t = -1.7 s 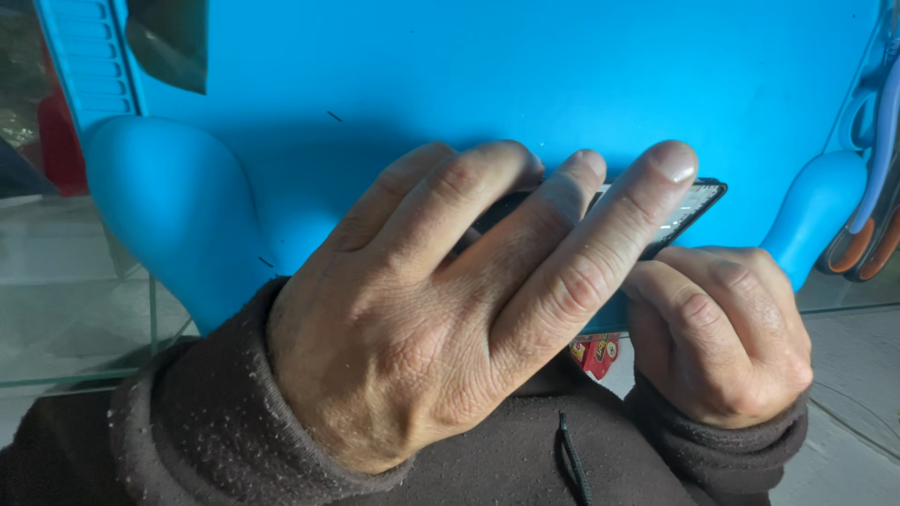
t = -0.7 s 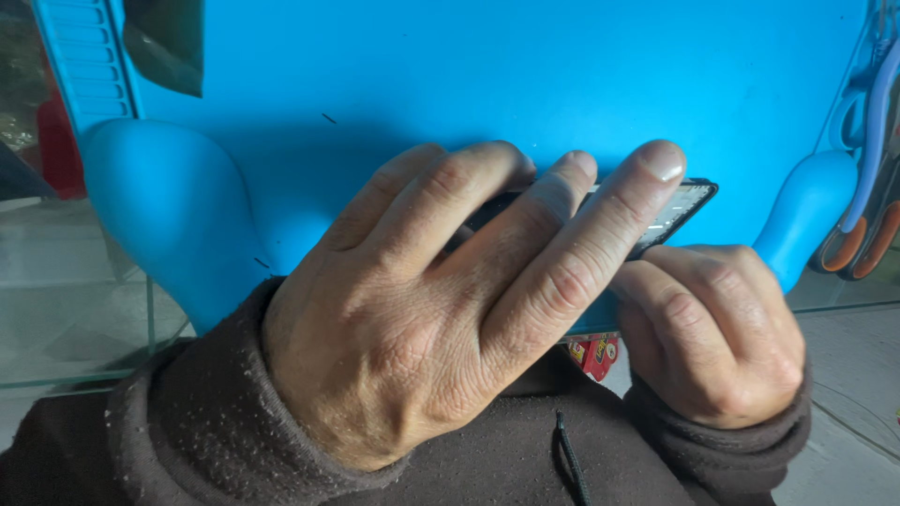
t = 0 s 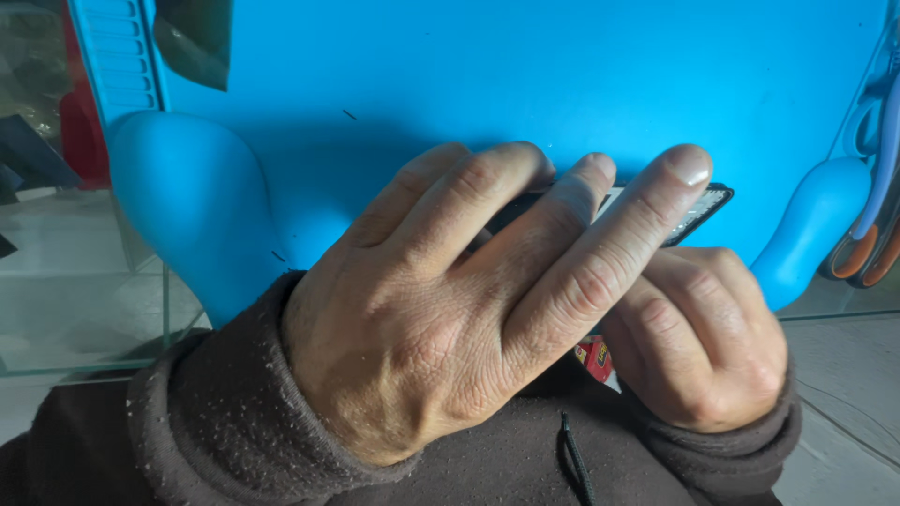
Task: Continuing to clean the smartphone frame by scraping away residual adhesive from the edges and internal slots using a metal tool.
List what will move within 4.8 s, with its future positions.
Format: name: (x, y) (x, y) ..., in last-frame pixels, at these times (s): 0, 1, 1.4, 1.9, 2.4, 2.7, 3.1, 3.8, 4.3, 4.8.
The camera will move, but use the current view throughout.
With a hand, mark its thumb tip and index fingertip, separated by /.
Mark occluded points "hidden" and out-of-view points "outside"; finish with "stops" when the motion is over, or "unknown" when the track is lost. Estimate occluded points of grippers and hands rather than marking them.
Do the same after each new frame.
smartphone frame: (697, 212) (682, 215) (678, 226) (614, 222) (600, 219) (596, 218) (658, 233) (618, 201) (615, 203) (612, 205)
thin metal scraping tool: hidden (633, 334) (602, 343) (717, 265) (632, 352) (649, 363) (714, 247) (662, 267) (654, 267) (645, 265)
left hand: (624, 217)/(683, 175) (621, 201)/(674, 170) (610, 197)/(676, 171) (554, 216)/(613, 138) (516, 265)/(593, 131) (509, 270)/(589, 127) (604, 217)/(657, 190) (570, 214)/(625, 116) (561, 206)/(621, 113) (563, 208)/(620, 108)
right hand: (606, 277)/(598, 271) (669, 327)/(666, 329) (639, 335)/(682, 347) (730, 252)/(754, 252) (649, 346)/(642, 340) (666, 359)/(666, 356) (733, 234)/(735, 243) (684, 249)/(688, 258) (679, 253)/(678, 263) (669, 249)/(666, 260)

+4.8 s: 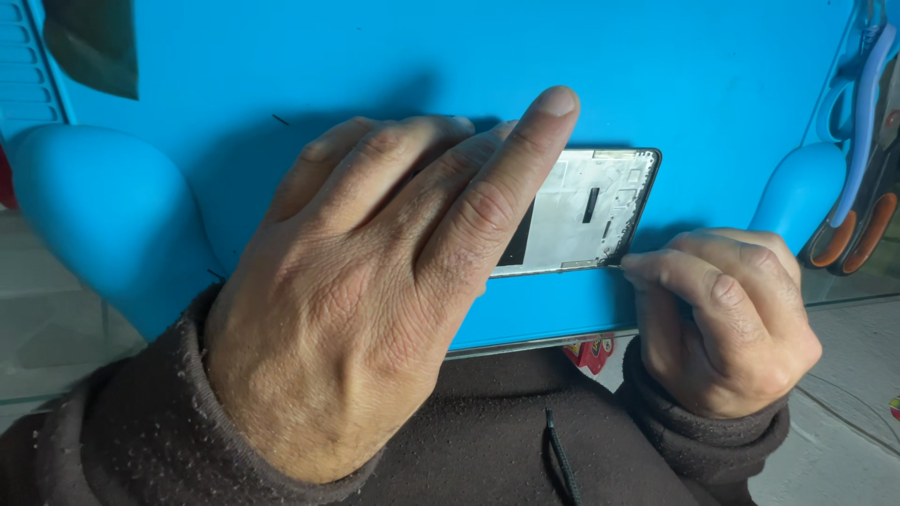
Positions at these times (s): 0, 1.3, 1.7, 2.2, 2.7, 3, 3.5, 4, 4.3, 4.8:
smartphone frame: (561, 211) (561, 211) (562, 212) (565, 211) (563, 212) (559, 215) (566, 215) (573, 213) (579, 219) (575, 221)
thin metal scraping tool: (616, 266) (612, 266) (615, 266) (614, 266) (608, 268) (608, 269) (612, 270) (677, 281) (664, 267) (663, 327)
left hand: (513, 214)/(562, 105) (512, 215)/(564, 99) (517, 214)/(563, 102) (525, 215)/(570, 99) (518, 219)/(567, 102) (505, 216)/(563, 105) (511, 218)/(571, 102) (530, 238)/(569, 126) (531, 216)/(592, 124) (532, 221)/(585, 131)
right hand: (640, 249)/(637, 260) (651, 255)/(630, 266) (656, 256)/(632, 267) (670, 260)/(627, 265) (656, 261)/(625, 268) (646, 269)/(623, 267) (652, 273)/(629, 268) (704, 264)/(704, 279) (699, 247)/(689, 266) (684, 321)/(687, 319)

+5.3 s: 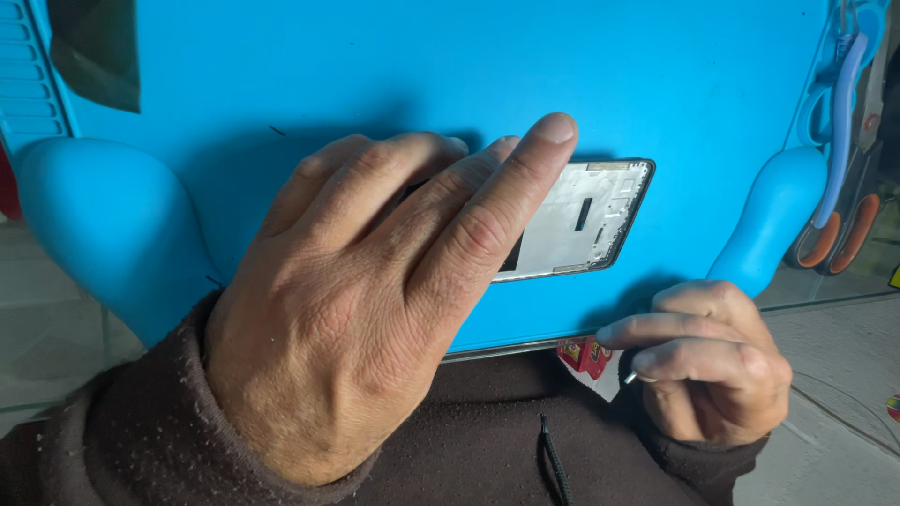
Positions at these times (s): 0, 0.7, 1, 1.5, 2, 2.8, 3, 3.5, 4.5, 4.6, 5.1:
smartphone frame: (551, 221) (704, 435) (571, 308) (510, 245) (507, 227) (511, 205) stops
thin metal scraping tool: (631, 377) (724, 260) (724, 264) (694, 240) (665, 211) (598, 177) (598, 179) (595, 178) (586, 179) stops
left hand: (516, 221)/(557, 138) (589, 458)/(626, 324) (487, 331)/(515, 230) (454, 308)/(479, 164) (477, 252)/(485, 171) (476, 234)/(491, 162) (480, 232)/(493, 160) (473, 225)/(488, 164) stops
right hand: (647, 370)/(653, 370) (746, 264)/(750, 268) (755, 269)/(746, 266) (704, 236)/(729, 229) (684, 199)/(690, 209) (617, 158)/(619, 177) (615, 161)/(617, 179) (613, 161)/(617, 183) (604, 168)/(606, 180) stops

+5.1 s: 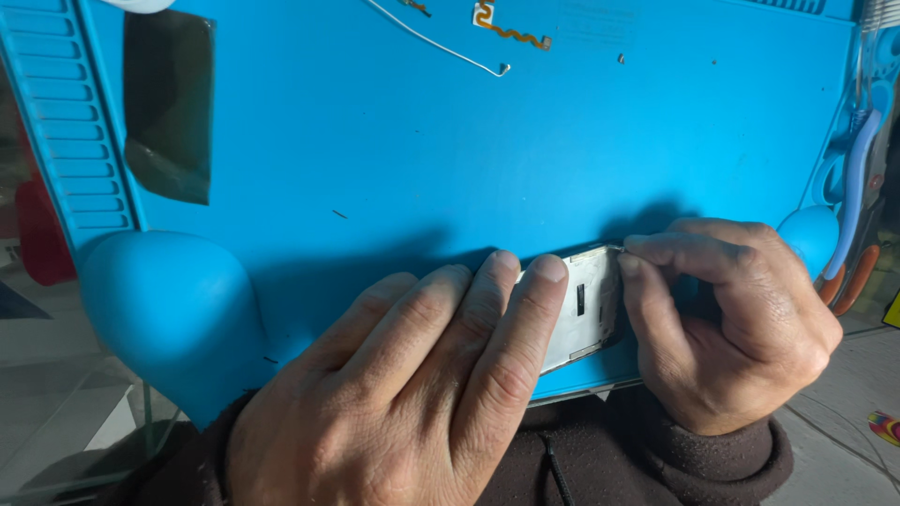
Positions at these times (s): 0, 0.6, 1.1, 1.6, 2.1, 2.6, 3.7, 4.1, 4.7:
smartphone frame: (570, 309) (569, 309) (575, 312) (569, 320) (566, 328) (570, 323) stops
left hand: (530, 320)/(550, 267) (532, 329)/(546, 270) (536, 337)/(551, 275) (529, 348)/(557, 296) (542, 358)/(557, 283) (538, 348)/(559, 283) (538, 347)/(556, 284) (542, 354)/(557, 283) (537, 360)/(559, 284)

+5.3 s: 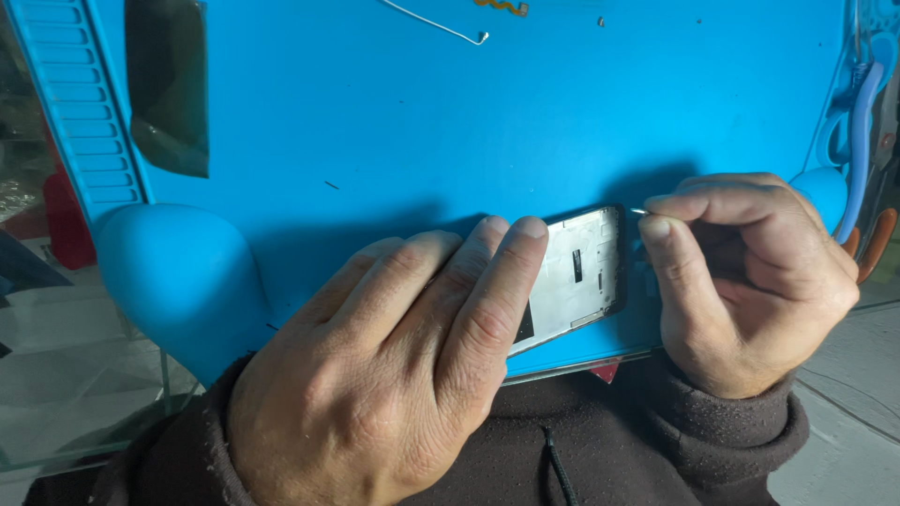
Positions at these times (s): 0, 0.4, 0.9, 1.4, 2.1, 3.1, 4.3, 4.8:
smartphone frame: (554, 277) (552, 274) (555, 279) (542, 300) (505, 309) (473, 296) (481, 302) (480, 303)
thin metal scraping tool: (641, 212) (636, 245) (683, 220) (664, 194) (595, 251) (550, 235) (543, 234) (535, 237)
left hand: (531, 313)/(538, 239) (531, 312)/(536, 228) (524, 306)/(538, 233) (488, 339)/(529, 251) (477, 392)/(461, 274) (445, 319)/(460, 249) (456, 314)/(461, 248) (450, 308)/(460, 247)
right hand: (653, 206)/(668, 207) (645, 234)/(661, 243) (699, 213)/(711, 214) (674, 193)/(692, 189) (609, 232)/(619, 252) (574, 205)/(569, 230) (571, 217)/(565, 234) (560, 215)/(552, 234)

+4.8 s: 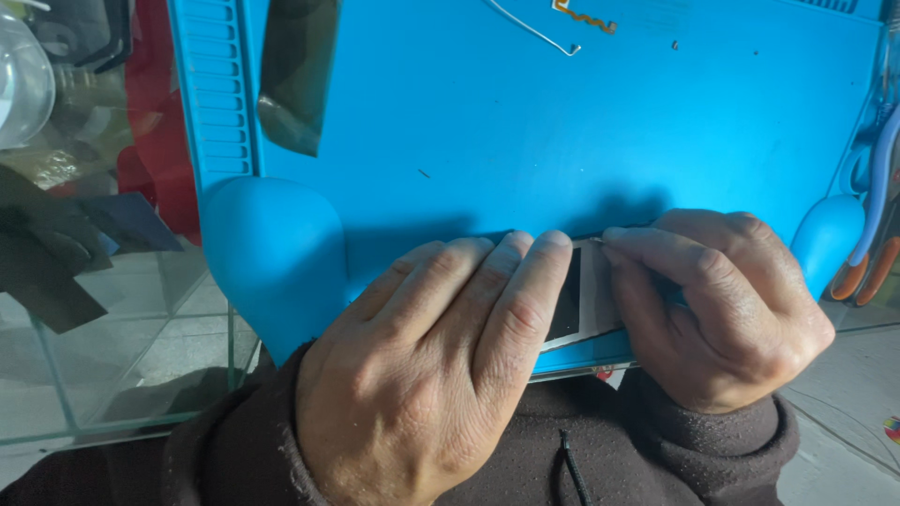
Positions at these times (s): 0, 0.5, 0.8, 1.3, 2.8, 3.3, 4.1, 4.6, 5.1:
thin metal scraping tool: (599, 240) (585, 243) (605, 238) (596, 243) (661, 241) (647, 231) (636, 233) (594, 241) (640, 230)
right hand: (624, 221)/(618, 238) (613, 224)/(604, 239) (633, 218)/(626, 238) (622, 224)/(616, 241) (680, 229)/(689, 246) (668, 220)/(672, 237) (668, 207)/(661, 233) (616, 220)/(614, 241) (675, 210)/(664, 234)

